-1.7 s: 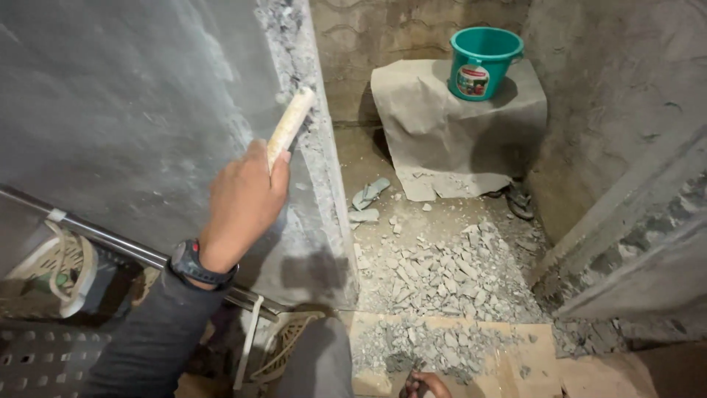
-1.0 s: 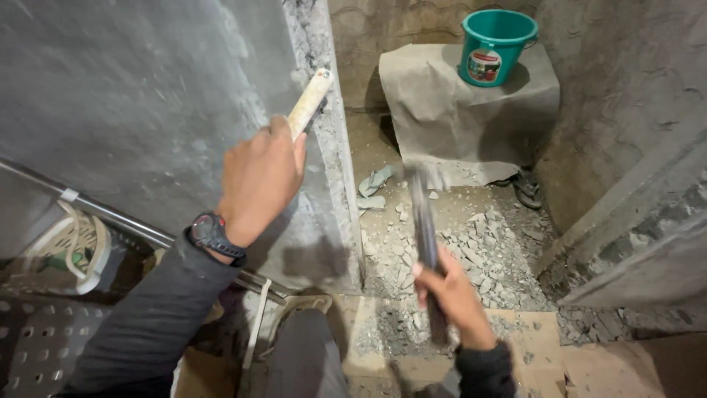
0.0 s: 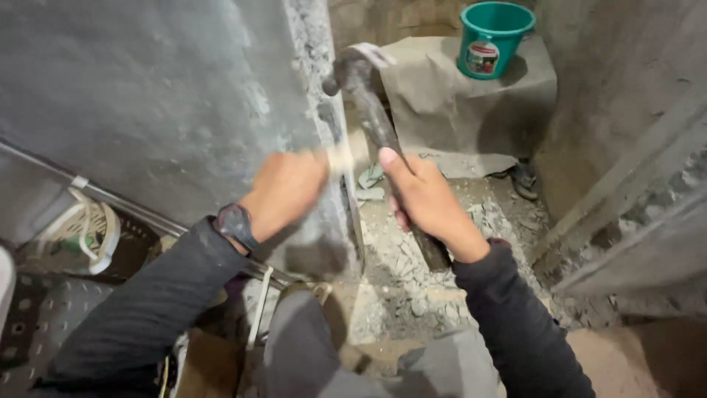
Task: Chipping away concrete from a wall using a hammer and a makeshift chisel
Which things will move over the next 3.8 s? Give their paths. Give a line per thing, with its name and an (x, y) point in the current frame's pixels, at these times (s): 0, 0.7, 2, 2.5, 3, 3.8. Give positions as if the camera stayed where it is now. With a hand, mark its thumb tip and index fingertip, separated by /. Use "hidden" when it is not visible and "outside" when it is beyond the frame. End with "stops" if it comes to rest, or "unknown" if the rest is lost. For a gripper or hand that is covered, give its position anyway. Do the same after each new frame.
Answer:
makeshift chisel with white pipe handle: (337, 157) (307, 88) (320, 105) (305, 119) (339, 109) (342, 114)
claw hammer with dark handle: (387, 149) (461, 111) (408, 207) (427, 227) (424, 258) (391, 127)
left hand: (325, 169)/(315, 171) (304, 118)/(283, 121) (313, 143)/(298, 125) (319, 156)/(305, 137) (353, 131)/(346, 132) (356, 129)/(354, 136)
right hand: (386, 153)/(388, 189) (481, 129)/(434, 178) (394, 205)/(401, 223) (414, 235)/(414, 247) (401, 283)/(403, 279) (389, 150)/(393, 176)

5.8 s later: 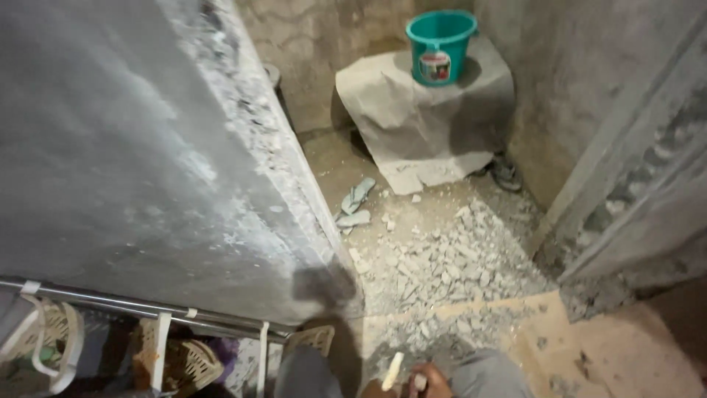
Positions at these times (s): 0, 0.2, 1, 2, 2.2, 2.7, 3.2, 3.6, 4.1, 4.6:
makeshift chisel with white pipe handle: hidden (397, 390) (388, 373) (332, 242) (292, 214) (285, 191) (268, 192) (270, 188) (275, 185) (276, 188)
claw hammer with dark handle: (419, 384) (424, 386) (411, 386) (424, 386) (424, 387) (425, 380) (348, 230) (336, 243) (330, 250) (362, 263)
right hand: (421, 365)/(415, 368) (426, 369)/(426, 373) (409, 367)/(410, 372) (417, 369)/(418, 371) (418, 369)/(418, 371) (414, 357)/(414, 366) (344, 265)/(344, 280) (319, 281)/(308, 266) (326, 285)/(303, 265) (336, 295)/(321, 273)

